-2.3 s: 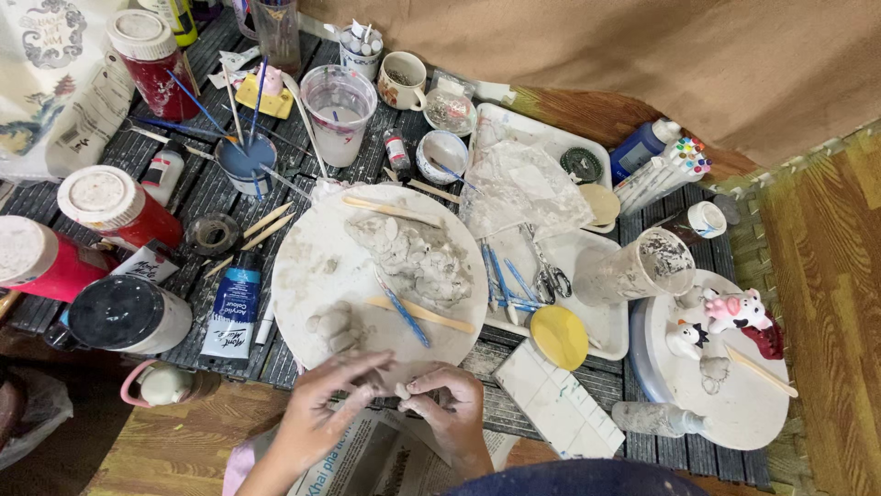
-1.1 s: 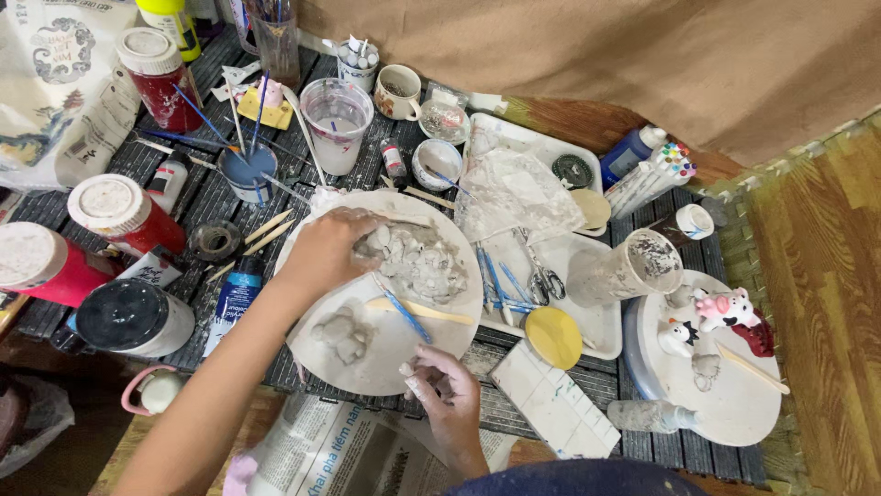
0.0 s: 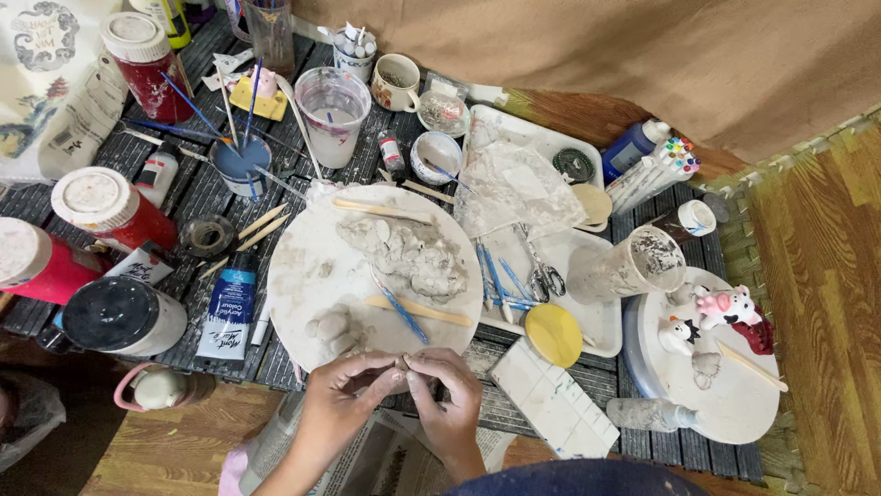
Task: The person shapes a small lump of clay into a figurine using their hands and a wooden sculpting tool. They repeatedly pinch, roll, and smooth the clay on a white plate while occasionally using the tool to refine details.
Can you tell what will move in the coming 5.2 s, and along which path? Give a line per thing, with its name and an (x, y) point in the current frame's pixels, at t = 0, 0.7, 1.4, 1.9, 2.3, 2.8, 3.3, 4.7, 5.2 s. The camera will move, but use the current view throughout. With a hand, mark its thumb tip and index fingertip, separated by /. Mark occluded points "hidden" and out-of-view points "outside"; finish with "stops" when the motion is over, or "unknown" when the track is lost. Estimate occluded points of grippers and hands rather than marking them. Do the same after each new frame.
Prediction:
small pinch of grey clay: (402, 364) (407, 371) (404, 372) (402, 372) (403, 372) (409, 372) (407, 390) (404, 377) (366, 384)
left hand: (396, 376)/(400, 362) (395, 379)/(402, 364) (394, 380)/(397, 366) (397, 383)/(400, 370) (394, 382)/(401, 369) (385, 382)/(386, 355) (396, 394)/(405, 381) (392, 397)/(392, 372) (367, 400)/(358, 375)
right hand: (408, 375)/(411, 362) (406, 378)/(417, 363) (404, 378)/(416, 375) (402, 381)/(411, 371) (403, 381)/(411, 368) (412, 380)/(419, 371) (407, 398)/(421, 390) (403, 389)/(411, 374) (376, 401)/(377, 386)

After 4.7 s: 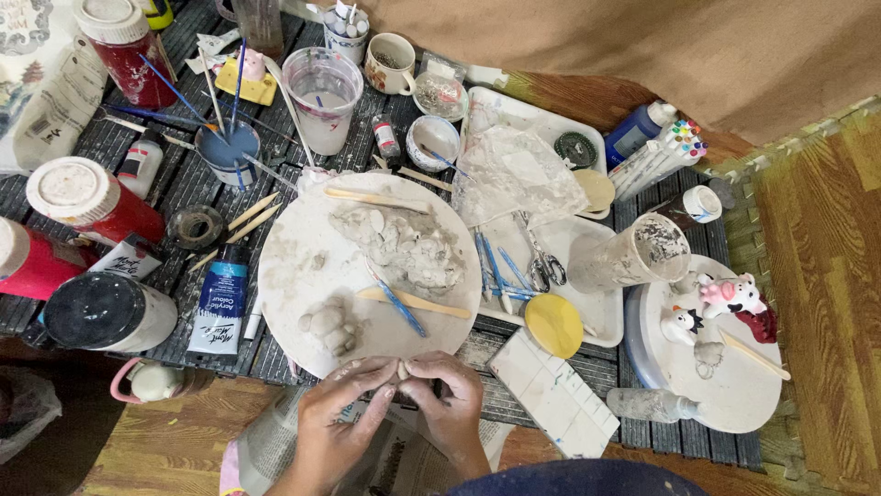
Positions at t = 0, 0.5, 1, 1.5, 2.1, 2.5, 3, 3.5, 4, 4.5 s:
small pinch of grey clay: (402, 371) (363, 378) (312, 355) (312, 358) (349, 366) (358, 366) stops
light blue sculpting tool: (398, 304) (398, 304) (398, 304) (396, 304) (467, 364) (444, 384) stops
left hand: (390, 392)/(389, 366) (364, 395)/(354, 369) (309, 364)/(300, 361) (312, 379)/(304, 365) (347, 381)/(338, 356) (356, 380)/(353, 361) stops
right hand: (401, 383)/(409, 368) (373, 396)/(374, 381) (370, 350)/(368, 334) (389, 338)/(387, 328) (463, 363)/(464, 344) (446, 384)/(444, 369) (447, 383)/(446, 372) (448, 384)/(445, 369) stops

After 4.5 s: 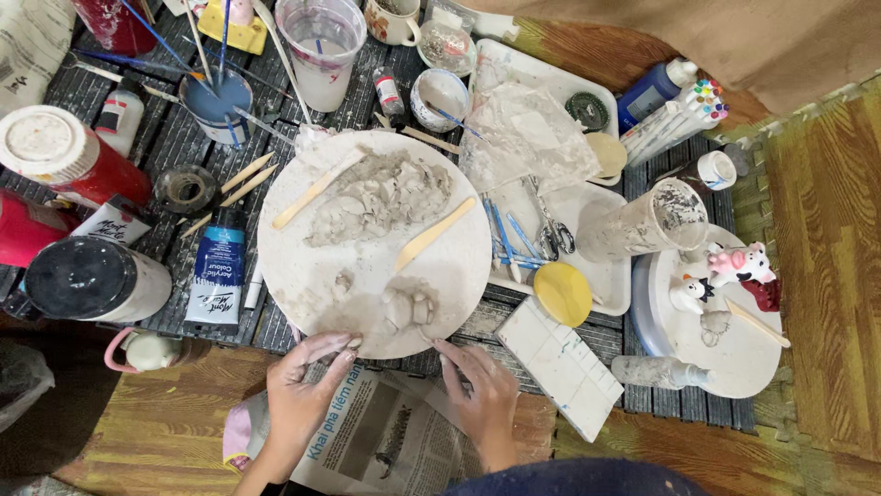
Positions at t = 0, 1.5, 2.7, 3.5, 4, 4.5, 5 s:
small pinch of grey clay: (354, 342) (345, 337) (333, 322) (350, 330) (334, 331) (336, 333) (342, 322)
light blue sculpting tool: (443, 357) (447, 362) hidden (444, 273) stops
dark blue paintbrush: (318, 45) (318, 45) (370, 27) (436, 298) (422, 340) (427, 348) (469, 66)
left hand: (351, 356)/(347, 340) (343, 352)/(337, 333) (330, 335)/(325, 311) (341, 346)/(347, 322) (332, 348)/(331, 324) (334, 350)/(333, 325) (342, 340)/(337, 318)
right hand: (446, 357)/(440, 340) (450, 366)/(447, 354) (423, 12)/outside (512, 249)/(492, 253) (490, 350)/(483, 338) (491, 362)/(475, 354) (521, 86)/(525, 74)

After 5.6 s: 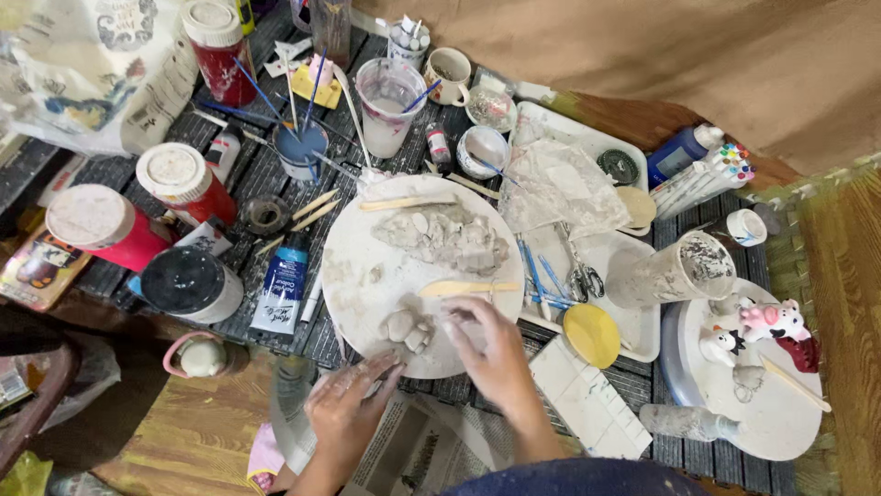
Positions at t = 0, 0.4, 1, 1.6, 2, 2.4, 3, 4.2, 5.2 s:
small grey clay figurine: (405, 329) (406, 327) (407, 320) (394, 309) (393, 306) (392, 308) (395, 307) (394, 310) (422, 321)
small pinch of grey clay: (396, 354) (399, 351) (395, 353) (379, 343) hidden hidden hidden hidden hidden
left hand: (393, 368)/(387, 358) (397, 366)/(393, 354) (391, 370)/(382, 363) (375, 358)/(363, 347) (374, 361)/(355, 327) (379, 363)/(358, 329) (381, 357)/(367, 336) (382, 360)/(360, 332) (399, 379)/(389, 352)
right hand: (444, 320)/(445, 302) (438, 341)/(433, 322) (435, 341)/(433, 318) (433, 339)/(428, 310) (429, 337)/(427, 309) (430, 336)/(429, 311) (428, 339)/(426, 314) (425, 338)/(422, 319) (425, 357)/(440, 316)

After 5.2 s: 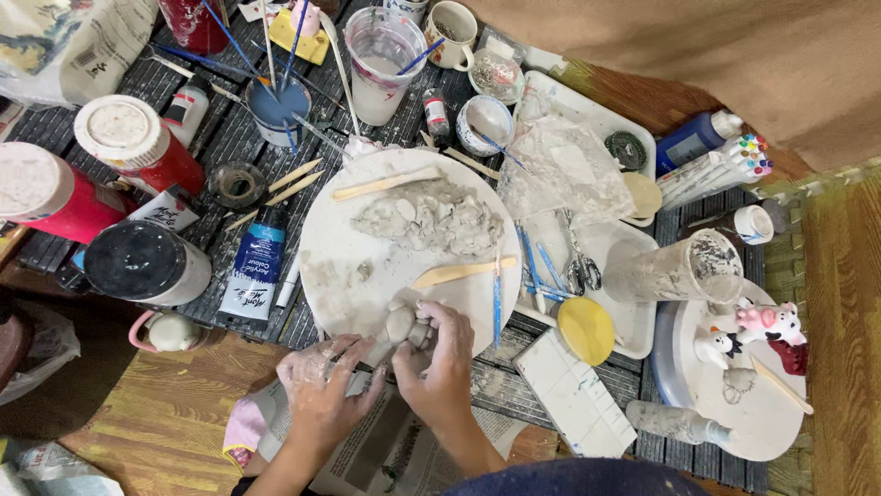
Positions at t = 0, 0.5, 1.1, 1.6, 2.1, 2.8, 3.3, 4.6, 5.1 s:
small grey clay figurine: (406, 327) (411, 330) (405, 334) (419, 338) (474, 321) (484, 315) (484, 315) (431, 330) (431, 330)
light blue sculpting tool: (497, 299) (497, 299) (497, 299) (532, 314) (509, 384) (510, 361) (504, 360) (460, 368) (496, 278)
left hand: (378, 365)/(368, 339) (385, 369)/(371, 337) (398, 369)/(395, 326) (414, 376)/(410, 317) (467, 354)/(469, 303) (472, 341)/(470, 293) (472, 340)/(470, 293) (397, 352)/(412, 349) (417, 220)/(419, 206)
right hand: (406, 345)/(424, 303) (418, 359)/(435, 310) (446, 349)/(442, 319) (523, 340)/(533, 309) (486, 395)/(490, 376) (482, 368)/(488, 352) (483, 366)/(488, 352) (466, 382)/(455, 370) (472, 293)/(473, 272)

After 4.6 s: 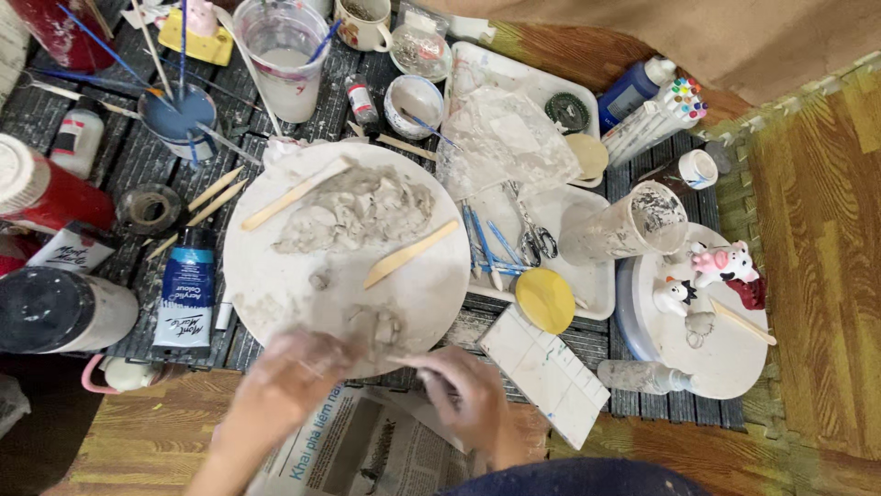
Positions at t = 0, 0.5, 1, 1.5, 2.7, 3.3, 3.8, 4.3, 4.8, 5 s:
small grey clay figurine: (374, 331) (374, 331) (338, 329) (332, 333) (343, 336) (343, 335) (350, 333) (363, 336) stops
light blue sculpting tool: (410, 361) (436, 261) (449, 261) stops
left hand: (342, 356)/(356, 351) (337, 216)/(336, 201) (316, 309)/(313, 279) (345, 363)/(334, 294) (356, 361)/(339, 312) (356, 374)/(337, 304) (351, 373)/(356, 327) (360, 365)/(382, 318) (337, 365)/(375, 315) (368, 368)/(374, 316)
right hand: (422, 372)/(410, 362) (414, 282)/(411, 260) (357, 369)/(358, 353) (402, 334)/(399, 316) stops

